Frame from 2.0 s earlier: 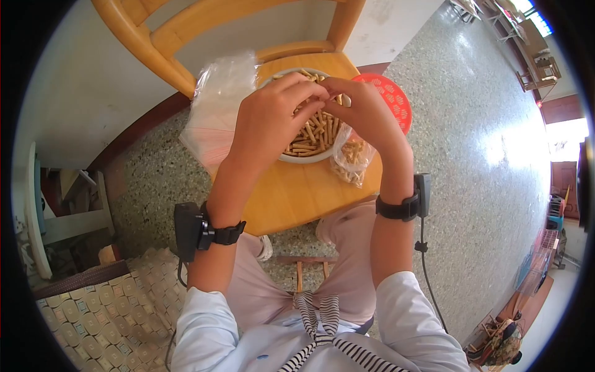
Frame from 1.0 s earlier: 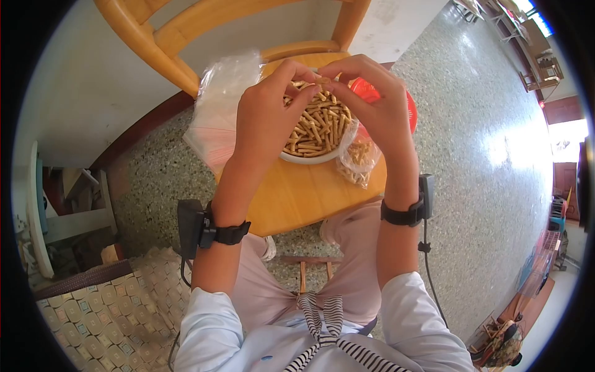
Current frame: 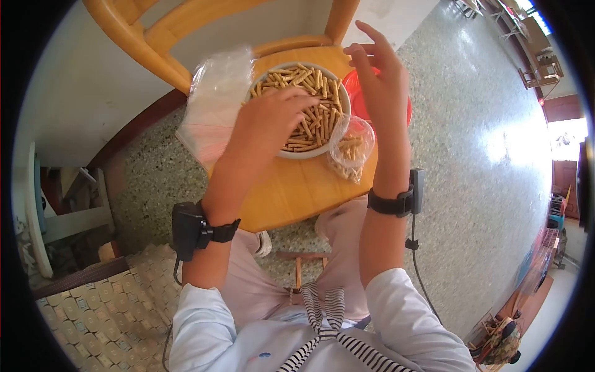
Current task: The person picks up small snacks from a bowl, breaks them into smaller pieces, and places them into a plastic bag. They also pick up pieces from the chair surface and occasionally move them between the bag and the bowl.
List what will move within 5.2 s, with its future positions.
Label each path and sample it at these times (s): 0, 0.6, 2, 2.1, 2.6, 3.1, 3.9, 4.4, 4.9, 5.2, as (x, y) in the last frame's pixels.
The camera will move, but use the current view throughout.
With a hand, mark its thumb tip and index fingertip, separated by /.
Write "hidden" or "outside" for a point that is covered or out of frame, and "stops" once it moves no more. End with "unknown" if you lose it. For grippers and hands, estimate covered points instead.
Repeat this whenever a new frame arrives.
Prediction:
tan snack stick: hidden hidden (299, 76) (294, 78) (349, 120) hidden hidden hidden hidden hidden
tan snack stick: hidden hidden hidden hidden hidden hidden hidden hidden (330, 93) (317, 75)
left hand: (303, 117)/(312, 103) (293, 120)/(293, 114) (293, 84)/(288, 72) (294, 84)/(289, 73) (336, 123)/(337, 112) (345, 149)/(327, 140) (310, 133)/(311, 123) (327, 113)/(325, 103) (327, 100)/(322, 88) (304, 81)/(300, 71)
right hand: (353, 47)/(360, 27) (315, 95)/(307, 82) (299, 83)/(300, 72) (296, 84)/(297, 73) (351, 56)/(351, 55) (361, 130)/(370, 119) (342, 103)/(345, 91) (328, 104)/(336, 90) (318, 103)/(319, 94) (320, 84)/(321, 73)

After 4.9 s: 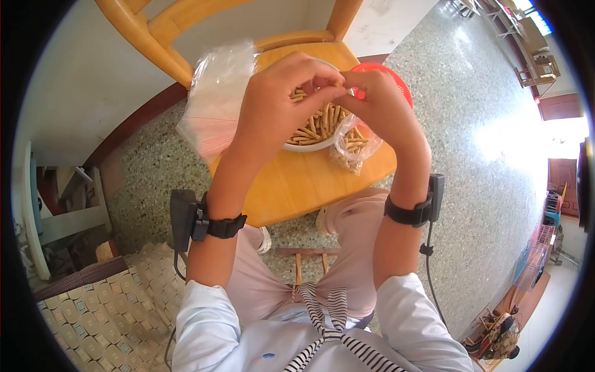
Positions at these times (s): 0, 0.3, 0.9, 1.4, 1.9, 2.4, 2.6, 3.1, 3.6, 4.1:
tan snack stick: (340, 86) (328, 68) (322, 69) (363, 125) hidden hidden hidden hidden hidden hidden
tan snack stick: hidden hidden hidden hidden hidden hidden (332, 82) (340, 87) (342, 94) (329, 77)
left hand: (339, 93)/(334, 81) (317, 74)/(311, 64) (319, 81)/(312, 69) (355, 123)/(355, 114) (312, 123)/(317, 105) (313, 120)/(312, 114) (324, 95)/(323, 86) (343, 97)/(337, 86) (336, 96)/(338, 84) (328, 85)/(322, 75)
right hand: (328, 96)/(328, 87) (332, 77)/(331, 67) (326, 74)/(326, 60) (368, 61)/(397, 27) (353, 72)/(353, 57) (345, 75)/(342, 71) (348, 82)/(344, 73) (338, 99)/(332, 85) (338, 96)/(330, 85) (340, 79)/(338, 66)

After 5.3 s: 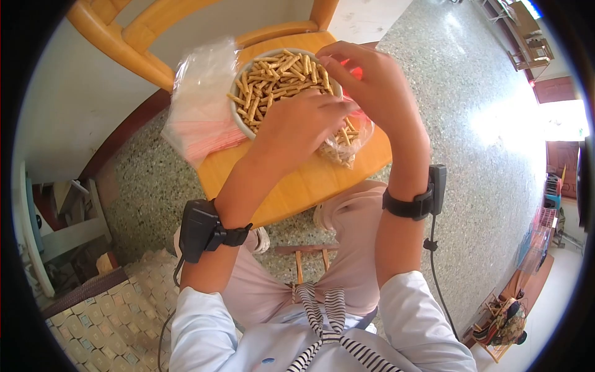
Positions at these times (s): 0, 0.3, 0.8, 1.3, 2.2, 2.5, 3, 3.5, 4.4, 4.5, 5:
tan snack stick: hidden hidden hidden hidden (273, 92) (273, 92) (280, 81) (344, 119) hidden hidden hidden
left hand: (342, 124)/(348, 111) (295, 110)/(292, 95) (278, 108)/(281, 101) (267, 85)/(265, 79) (264, 90)/(261, 87) (275, 101)/(273, 92) (278, 85)/(269, 79) (338, 120)/(335, 111) (392, 195)/(374, 152) (390, 194)/(373, 153) (384, 187)/(372, 157)
right hand: (327, 62)/(329, 57) (302, 88)/(293, 79) (299, 112)/(292, 98) (275, 108)/(284, 101) (278, 97)/(284, 89) (282, 90)/(282, 87) (289, 84)/(292, 76) (345, 58)/(346, 54) (272, 107)/(266, 101) stops

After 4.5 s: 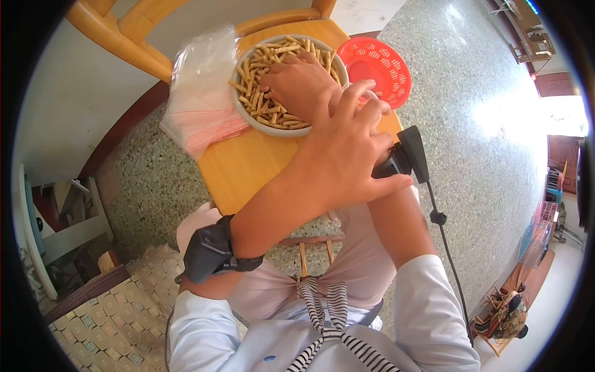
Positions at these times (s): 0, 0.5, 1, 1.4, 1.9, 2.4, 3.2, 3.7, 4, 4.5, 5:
tan snack stick: hidden hidden hidden hidden hidden hidden hidden (283, 79) (286, 70) (289, 62) (294, 50)
left hand: (401, 184)/(382, 141) (395, 177)/(382, 145) (396, 186)/(389, 147) (395, 184)/(383, 149) (389, 184)/(383, 152) (391, 191)/(387, 158) (282, 104)/(276, 96) (288, 94)/(279, 87) (281, 82)/(274, 76) (285, 66)/(280, 55) (289, 71)/(282, 62)
right hand: (272, 96)/(265, 90) (273, 95)/(267, 90) (276, 86)/(272, 80) (276, 83)/(273, 78) (308, 52)/(299, 50) (306, 70)/(306, 64) (315, 84)/(305, 77) (296, 74)/(293, 73) (300, 68)/(301, 60) (298, 66)/(299, 56) (313, 42)/(309, 33)

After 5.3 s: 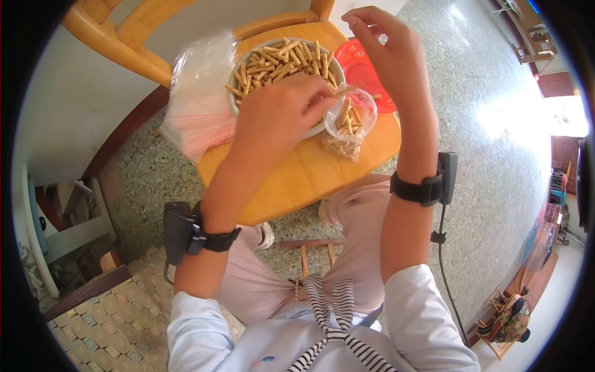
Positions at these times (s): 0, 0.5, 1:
left hand: (329, 102)/(318, 95) (288, 100)/(282, 85) (281, 106)/(279, 95)
right hand: (353, 24)/(351, 22) (312, 77)/(309, 66) (299, 97)/(296, 84)

